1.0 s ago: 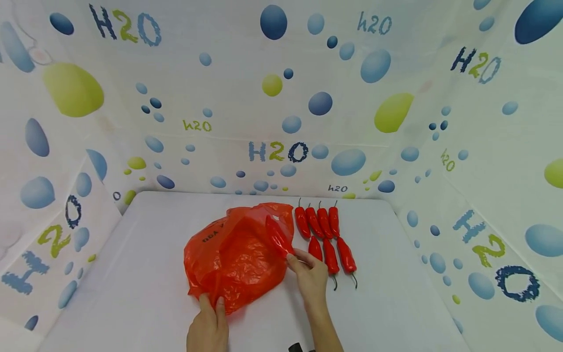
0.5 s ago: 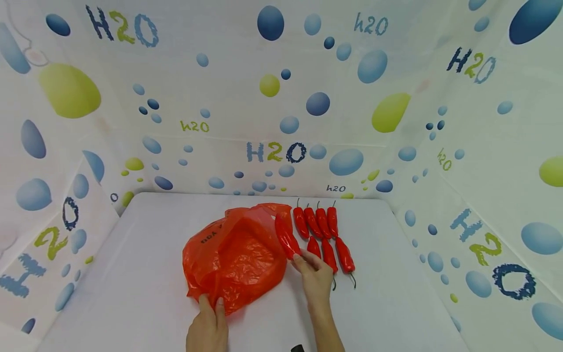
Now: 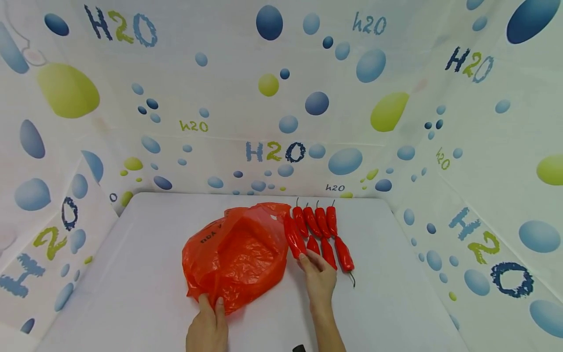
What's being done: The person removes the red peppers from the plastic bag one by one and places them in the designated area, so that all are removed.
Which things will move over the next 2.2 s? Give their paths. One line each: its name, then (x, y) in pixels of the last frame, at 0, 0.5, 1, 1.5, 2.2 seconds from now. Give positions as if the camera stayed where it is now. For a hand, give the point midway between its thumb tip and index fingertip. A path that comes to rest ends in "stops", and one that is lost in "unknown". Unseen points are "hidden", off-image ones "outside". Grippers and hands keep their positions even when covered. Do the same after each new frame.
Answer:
red pepper: (294, 238) (301, 246) (304, 249) (306, 253) (294, 257)
right hand: (297, 251) (304, 256) (306, 260) (308, 265) (314, 272)

